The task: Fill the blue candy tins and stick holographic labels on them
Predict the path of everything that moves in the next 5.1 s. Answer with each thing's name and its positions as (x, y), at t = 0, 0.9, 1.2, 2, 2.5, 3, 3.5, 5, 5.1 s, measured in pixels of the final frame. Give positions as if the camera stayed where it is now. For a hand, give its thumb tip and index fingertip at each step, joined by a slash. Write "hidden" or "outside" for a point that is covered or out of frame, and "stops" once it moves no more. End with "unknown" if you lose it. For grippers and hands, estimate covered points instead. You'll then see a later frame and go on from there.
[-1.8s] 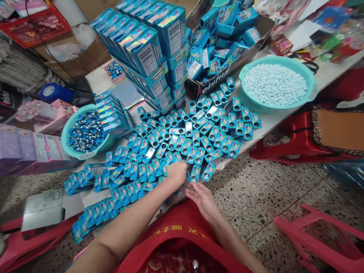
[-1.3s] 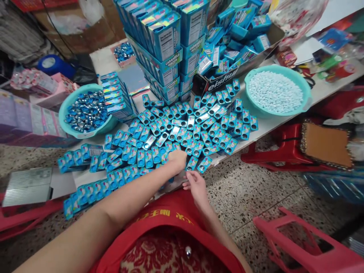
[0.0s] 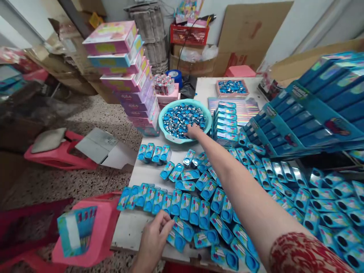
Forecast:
handful of blue and silver caps: hidden (224, 241) outside outside outside outside outside outside outside
left hand: (173, 220)/(170, 228) (231, 245)/(226, 236) (279, 269)/(276, 265) outside/(312, 269) outside outside/(310, 263) outside (343, 259)/(331, 250) (340, 255)/(328, 245)
right hand: (184, 135)/(189, 128) (212, 245)/(209, 235) outside outside outside outside outside outside outside

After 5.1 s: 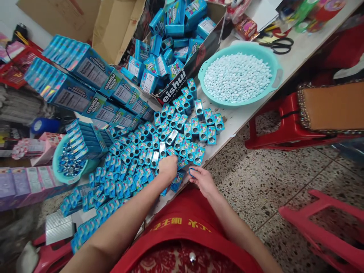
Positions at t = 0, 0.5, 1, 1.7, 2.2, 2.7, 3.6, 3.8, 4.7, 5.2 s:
handful of blue and silver caps: (192, 176) (185, 185) (185, 185) (170, 188) hidden hidden hidden hidden hidden hidden
handful of blue and silver caps: hidden hidden hidden hidden hidden hidden hidden hidden (147, 195) (162, 174)
left hand: (174, 165)/(174, 162) (178, 190)/(175, 186) (165, 172)/(163, 165) (167, 184)/(171, 184) (158, 173)/(156, 168) (137, 183)/(137, 180) (88, 240)/(95, 241) (80, 235)/(88, 235) (142, 177)/(145, 174) (150, 163)/(152, 160)
right hand: (189, 171)/(190, 169) (171, 186)/(176, 187) (181, 177)/(181, 176) (170, 180)/(168, 179) (173, 175)/(175, 172) (147, 182)/(152, 175) (75, 170)/(78, 168) (52, 170)/(60, 170) (141, 186)/(144, 187) (159, 167)/(162, 167)

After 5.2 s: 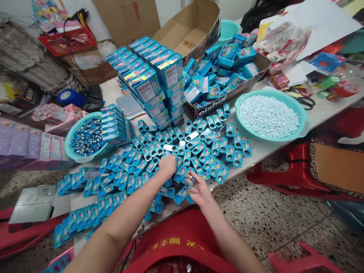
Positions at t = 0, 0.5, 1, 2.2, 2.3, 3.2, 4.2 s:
handful of blue and silver caps: (191, 180) (184, 177) (177, 180) (178, 173) (178, 172) (184, 184) (209, 181)
left hand: (173, 166)/(174, 164) (186, 180)/(182, 177) (178, 179)/(178, 177) (170, 173)/(167, 171) (164, 170)/(162, 167) (166, 163)/(162, 158) (188, 160)/(184, 153)
right hand: (191, 172)/(191, 173) (184, 169)/(188, 169) (179, 169)/(182, 171) (171, 170)/(176, 170) (171, 170)/(177, 168) (180, 176)/(181, 174) (210, 174)/(210, 174)

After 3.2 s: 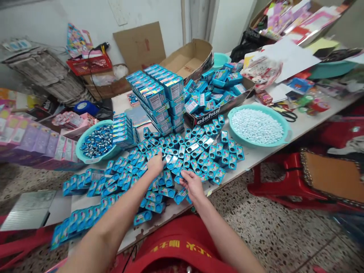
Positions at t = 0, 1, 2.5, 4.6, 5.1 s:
handful of blue and silver caps: (184, 179) (207, 177) (216, 180) hidden hidden
left hand: (168, 162)/(164, 158) (188, 161)/(185, 155) (203, 168)/(201, 164) (140, 142)/(141, 143) unknown
right hand: (180, 171)/(182, 171) (208, 171)/(208, 171) (220, 173)/(213, 174) (216, 178)/(220, 178) (219, 176)/(226, 175)

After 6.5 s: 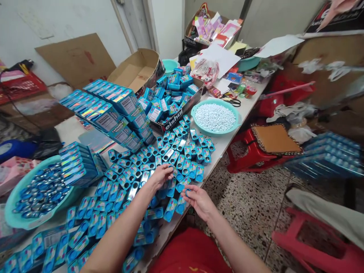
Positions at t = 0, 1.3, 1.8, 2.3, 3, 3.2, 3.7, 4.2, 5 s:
handful of blue and silver caps: hidden hidden hidden hidden (143, 200) (147, 200) (152, 195) (151, 190) hidden
left hand: (175, 169)/(173, 168) (175, 165)/(172, 163) (62, 187)/(56, 188) unknown
right hand: (184, 191)/(186, 187) (188, 172)/(186, 169) (188, 173)/(188, 171) (187, 172)/(188, 172) (144, 187)/(140, 191) (143, 194)/(144, 192) (147, 191)/(148, 188) (142, 189)/(149, 188) (138, 189)/(142, 189)

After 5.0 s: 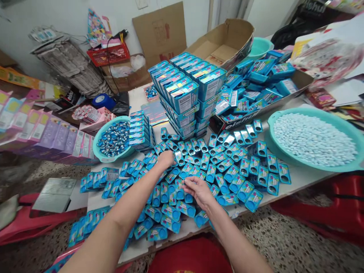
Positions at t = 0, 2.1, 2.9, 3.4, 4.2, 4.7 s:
left hand: (174, 164)/(173, 160) (126, 152)/(125, 150) (160, 184)/(164, 184) (194, 159)/(194, 156) (186, 159)/(184, 159) (130, 145)/(127, 145)
right hand: (185, 178)/(186, 179) (182, 162)/(183, 158) (164, 171)/(157, 178) (214, 176)/(215, 177) (205, 166)/(205, 158) (206, 165)/(206, 159)

